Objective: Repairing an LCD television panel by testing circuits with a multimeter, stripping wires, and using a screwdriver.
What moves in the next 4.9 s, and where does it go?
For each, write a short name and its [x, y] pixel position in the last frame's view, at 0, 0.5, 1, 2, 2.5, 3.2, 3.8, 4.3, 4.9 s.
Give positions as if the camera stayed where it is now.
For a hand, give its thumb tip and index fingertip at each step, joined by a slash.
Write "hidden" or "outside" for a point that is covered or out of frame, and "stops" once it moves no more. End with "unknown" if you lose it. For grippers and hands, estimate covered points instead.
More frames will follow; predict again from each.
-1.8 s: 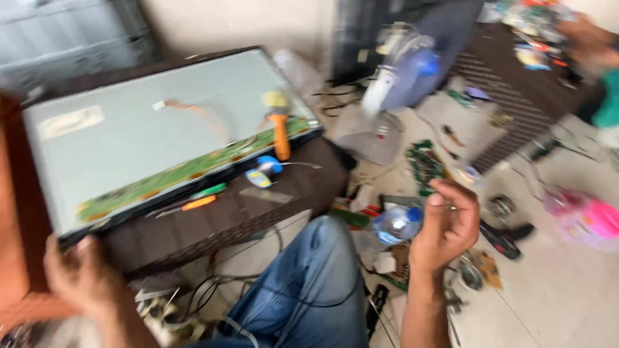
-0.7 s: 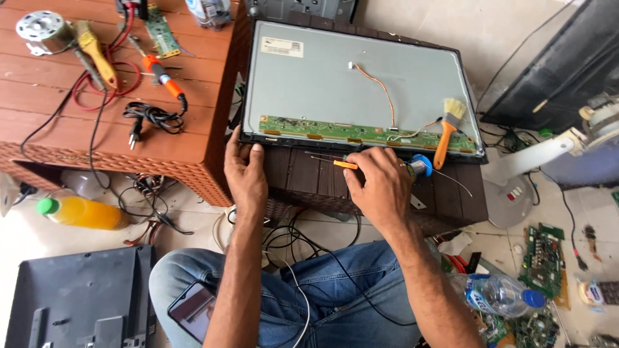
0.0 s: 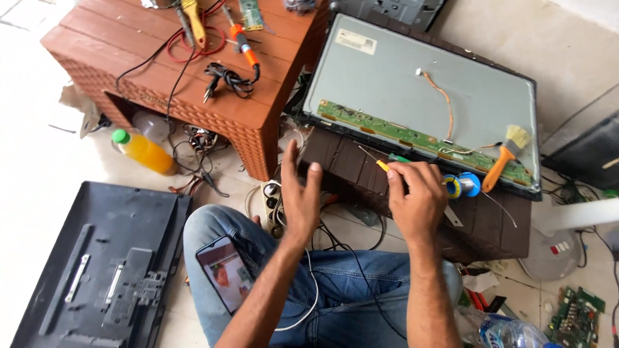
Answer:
small orange-handled screwdriver: [381, 164] [389, 223] [397, 216] [373, 248] [370, 260] [368, 269] [363, 273] [362, 271] [346, 264]
left hand: [319, 165]/[294, 140] [360, 215]/[364, 199] [364, 209]/[368, 207] [360, 229]/[368, 231] [353, 236]/[362, 240] [350, 246]/[358, 249] [348, 252]/[353, 256] [349, 247]/[352, 257] [329, 231]/[333, 237]
right hand: [392, 170]/[389, 166] [402, 233]/[403, 225] [399, 223]/[400, 207] [376, 260]/[364, 250] [370, 268]/[358, 261] [363, 278]/[354, 270] [362, 279]/[346, 280] [361, 274]/[347, 285] [353, 286]/[341, 284]

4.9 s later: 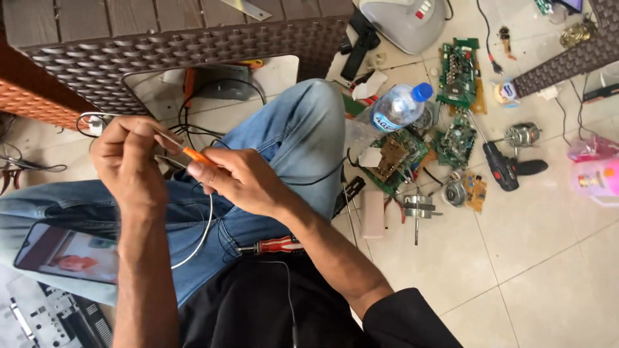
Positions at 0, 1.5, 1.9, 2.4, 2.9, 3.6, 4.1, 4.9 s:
small orange-handled screwdriver: [192, 153] [166, 158] [174, 156] [165, 132] [177, 121] [174, 122] [176, 127] outside
left hand: [144, 127]/[154, 132] [109, 144]/[122, 150] [119, 131]/[131, 136] [121, 119]/[135, 122] [134, 104]/[149, 102] [125, 98]/[147, 103] [131, 100]/[153, 109] outside
right hand: [195, 171]/[194, 178] [192, 172]/[193, 191] [189, 167]/[203, 182] [161, 136]/[177, 158] [184, 131]/[184, 138] [181, 136]/[185, 150] [174, 140]/[183, 157] outside

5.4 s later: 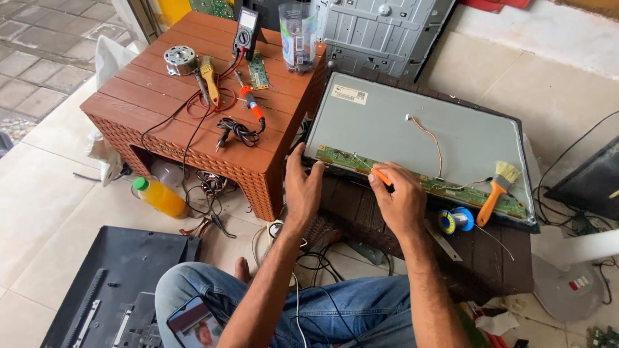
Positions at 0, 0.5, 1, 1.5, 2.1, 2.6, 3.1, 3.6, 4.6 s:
small orange-handled screwdriver: [377, 174] [379, 166] [387, 157] [403, 175] [368, 153] [361, 136] [357, 141] [358, 144] [347, 150]
left hand: [320, 163]/[302, 145] [307, 187]/[298, 157] [306, 191]/[297, 163] [350, 154]/[338, 128] [341, 159]/[339, 148] [342, 158]/[344, 154] [339, 153]/[342, 151] [329, 163]/[331, 157] [321, 161]/[333, 154]
right hand: [372, 174]/[375, 172] [371, 168]/[376, 169] [385, 163]/[384, 160] [395, 172]/[404, 170] [356, 156]/[361, 153] [352, 145]/[357, 123] [347, 142]/[349, 132] [351, 143]/[351, 131] [339, 152]/[336, 150]

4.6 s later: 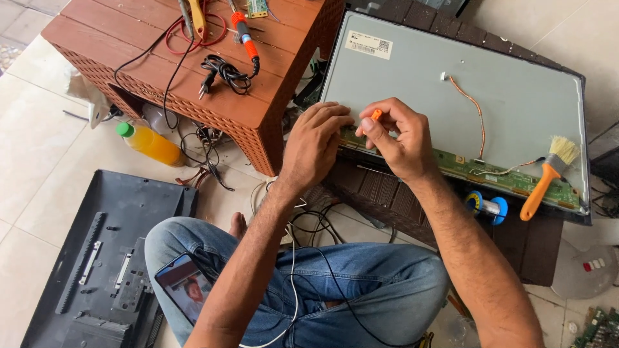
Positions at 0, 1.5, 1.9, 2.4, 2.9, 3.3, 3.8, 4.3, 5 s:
small orange-handled screwdriver: [373, 117] [369, 126] [368, 129] [367, 126] [372, 124] [374, 129] [375, 128] [373, 133] [381, 135]
right hand: [363, 120]/[359, 116] [364, 127]/[360, 132] [363, 129]/[359, 133] [355, 126]/[362, 131] [364, 119]/[377, 134] [361, 126]/[374, 136] [363, 127]/[370, 133] [364, 128]/[372, 135] [368, 130]/[374, 140]

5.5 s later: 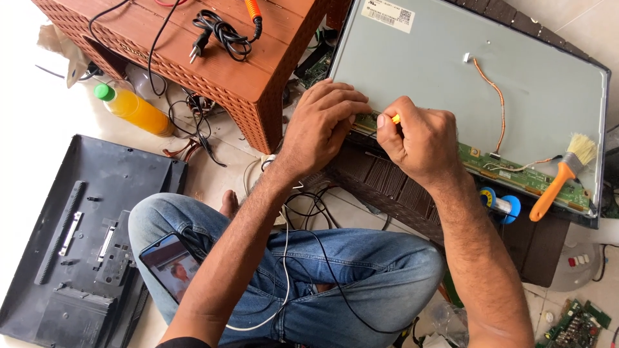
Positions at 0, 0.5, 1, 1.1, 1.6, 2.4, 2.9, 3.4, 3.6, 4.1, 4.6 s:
small orange-handled screwdriver: [395, 120] [392, 114] [396, 115] [391, 115] [403, 121] [417, 143] [419, 153] [414, 161] stops
left hand: [356, 115]/[369, 109] [350, 113]/[370, 109] [325, 104]/[308, 88] [324, 103]/[318, 94] [320, 98]/[320, 89] [324, 91]/[317, 77] [319, 90]/[312, 75] [317, 92]/[304, 73] [315, 90]/[306, 73] [322, 89]/[317, 75] [324, 98]/[319, 84]
right hand: [384, 114]/[391, 126] [383, 114]/[392, 123] [382, 124]/[397, 131] [379, 123]/[394, 131] [384, 131]/[386, 138] [407, 171]/[403, 158] [409, 167]/[406, 156] [330, 212]/[334, 215] [326, 209]/[337, 202] [322, 210]/[329, 205] [321, 227]/[322, 224]

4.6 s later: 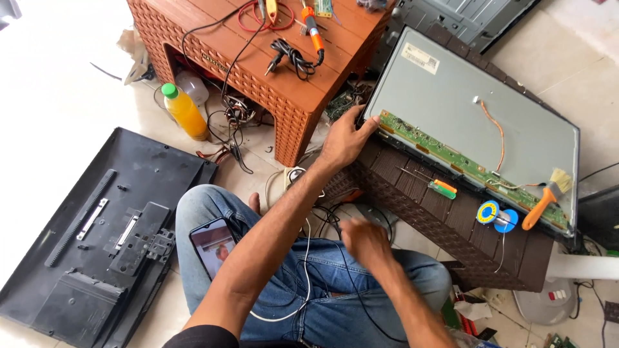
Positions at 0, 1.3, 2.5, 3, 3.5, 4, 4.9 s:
flat metal cutter blade: hidden [420, 163] [415, 166] [409, 160] [412, 163] [421, 166] [431, 172]
right hand: [346, 232]/[345, 231] [430, 172]/[431, 165] [429, 176]/[428, 167] [423, 172]/[423, 162] [428, 176]/[426, 167] [436, 182]/[435, 173] [443, 182]/[443, 175]

